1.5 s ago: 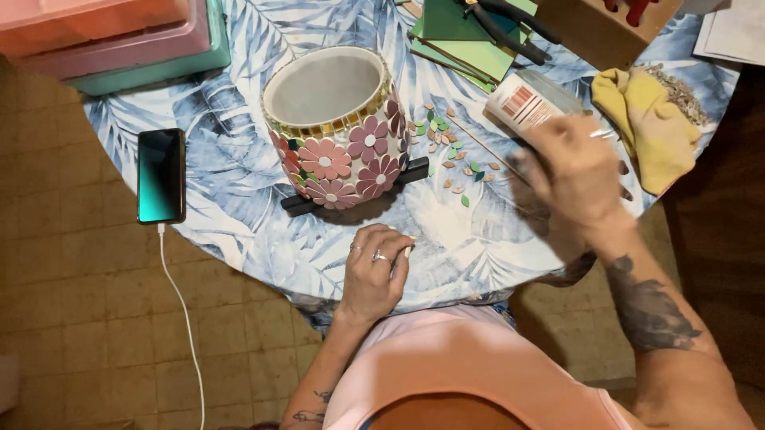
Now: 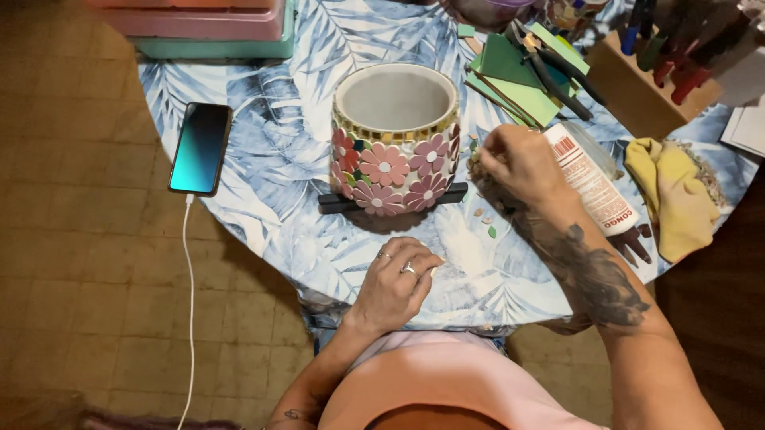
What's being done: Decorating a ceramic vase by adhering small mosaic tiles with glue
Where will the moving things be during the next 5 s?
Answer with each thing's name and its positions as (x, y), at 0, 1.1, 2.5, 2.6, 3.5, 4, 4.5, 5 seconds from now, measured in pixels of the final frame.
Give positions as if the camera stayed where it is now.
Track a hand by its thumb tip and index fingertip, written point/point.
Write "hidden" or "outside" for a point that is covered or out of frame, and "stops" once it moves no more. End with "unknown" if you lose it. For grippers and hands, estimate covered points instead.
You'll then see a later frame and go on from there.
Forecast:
dark green leaf-shaped tile: hidden hidden hidden hidden hidden hidden (505, 104) (421, 147)
left hand: (431, 266)/(439, 263) (434, 268)/(443, 266) (444, 273)/(454, 271) (441, 274)/(451, 270) (419, 265)/(430, 259) (425, 274)/(437, 266) (412, 260)/(422, 252) (364, 219)/(375, 212)
right hand: (479, 155)/(488, 148) (499, 173)/(493, 163) (468, 152)/(473, 146) (478, 151)/(482, 143) (539, 177)/(525, 180) (467, 147)/(484, 141) (502, 116)/(507, 100) (421, 157)/(425, 147)

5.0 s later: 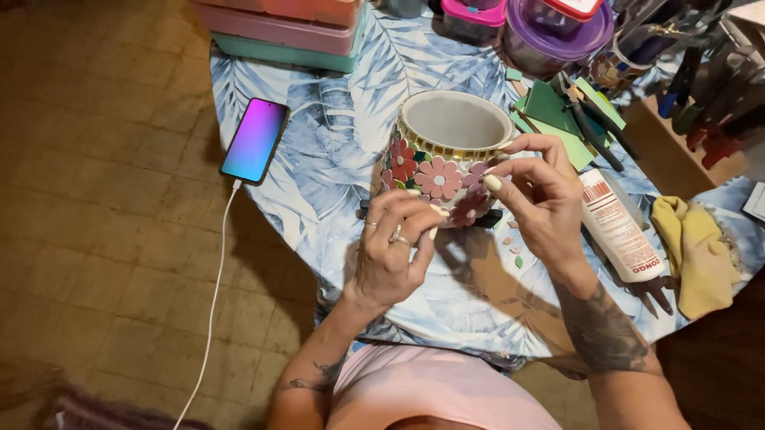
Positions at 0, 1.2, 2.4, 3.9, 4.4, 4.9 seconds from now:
dark green leaf-shaped tile: (491, 166) (465, 165) stops
left hand: (430, 223)/(443, 217) (433, 212)/(443, 204) (436, 208)/(446, 197) (441, 205)/(452, 188) (441, 190)/(450, 171) (446, 257)/(460, 243)
right hand: (490, 176)/(495, 167) (472, 165)/(480, 158) (468, 165)/(481, 154) (471, 176)/(479, 164) (495, 209)/(512, 208) (508, 251)/(493, 240)

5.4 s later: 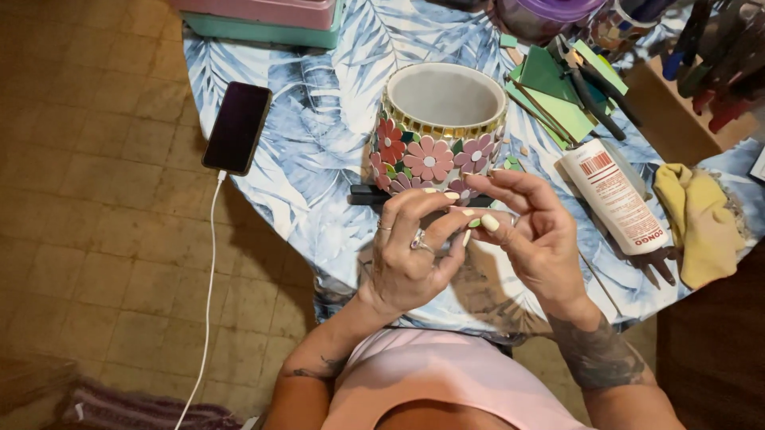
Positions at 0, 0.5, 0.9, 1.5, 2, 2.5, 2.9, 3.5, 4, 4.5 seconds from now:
light green leaf-shaped tile: (475, 222) (474, 223) (469, 219) (453, 205) (450, 149) (447, 147) (447, 146) (455, 148) (449, 147) (448, 148)
left hand: (463, 227)/(467, 214) (464, 221)/(473, 217) (461, 220)/(465, 219) (441, 208)/(450, 198) (410, 142)/(418, 113) (421, 144)/(432, 122) (422, 143)/(433, 121) (427, 144)/(437, 122) (430, 149)/(438, 123) (432, 149)/(435, 121)
right hand: (489, 222)/(499, 174) (487, 220)/(500, 184) (480, 222)/(485, 196) (455, 205)/(458, 201) (451, 156)/(458, 157) (447, 153)/(452, 159) (446, 151)/(455, 155) (452, 157)/(466, 149) (451, 156)/(462, 145) (451, 155)/(459, 147)

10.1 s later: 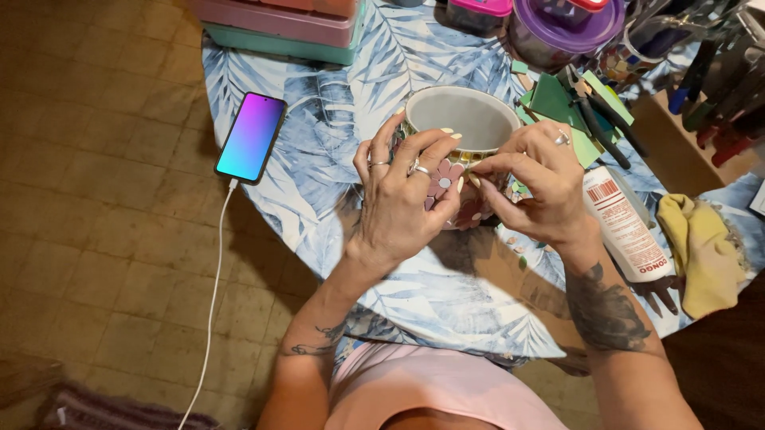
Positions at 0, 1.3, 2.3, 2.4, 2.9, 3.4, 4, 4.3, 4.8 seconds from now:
left hand: (456, 181)/(457, 144) (461, 178)/(458, 143) (458, 180)/(456, 144) (458, 182)/(454, 139) (442, 192)/(439, 161) (439, 193)/(445, 172) (439, 200)/(440, 174) (441, 238)/(433, 206) (420, 285)/(450, 229)
right hand: (479, 171)/(480, 172) (485, 168)/(487, 162) (478, 169)/(478, 163) (476, 169)/(478, 163) (470, 173)/(476, 165) (469, 171)/(476, 167) (473, 169)/(477, 166) (477, 164)/(476, 163) (493, 158)/(490, 158)

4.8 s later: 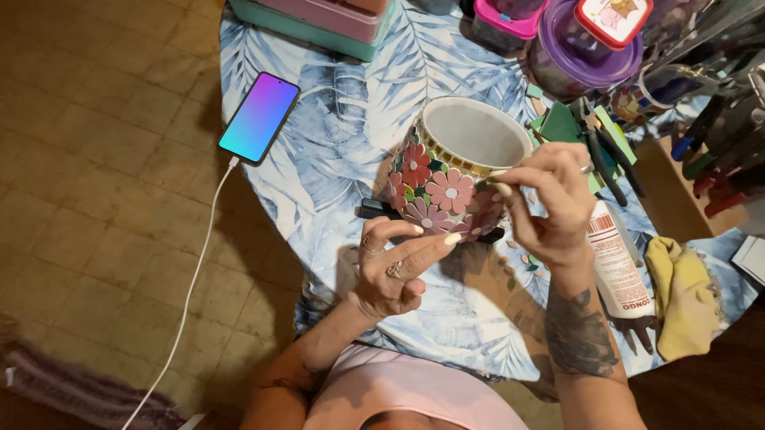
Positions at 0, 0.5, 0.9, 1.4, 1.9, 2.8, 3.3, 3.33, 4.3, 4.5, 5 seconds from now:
light green leaf-shaped tile: (493, 180) (573, 156) (572, 162) (513, 222) (483, 245) (459, 166) stops
left hand: (420, 294)/(456, 242) (428, 268)/(453, 220) (436, 243)/(450, 202) (502, 239)/(498, 211) (480, 241)/(474, 240) (459, 169)/(456, 162) (460, 167)/(455, 161) (460, 167)/(455, 161) (461, 173)/(457, 168) stops
right hand: (507, 177)/(504, 176) (588, 156)/(582, 152) (585, 163)/(584, 156) (521, 220)/(520, 214) (507, 237)/(508, 228) (494, 187)/(489, 187) (489, 187)/(494, 185) (488, 187)/(495, 185) (485, 193)/(493, 185) (495, 187)/(497, 183) (501, 180)/(490, 173)

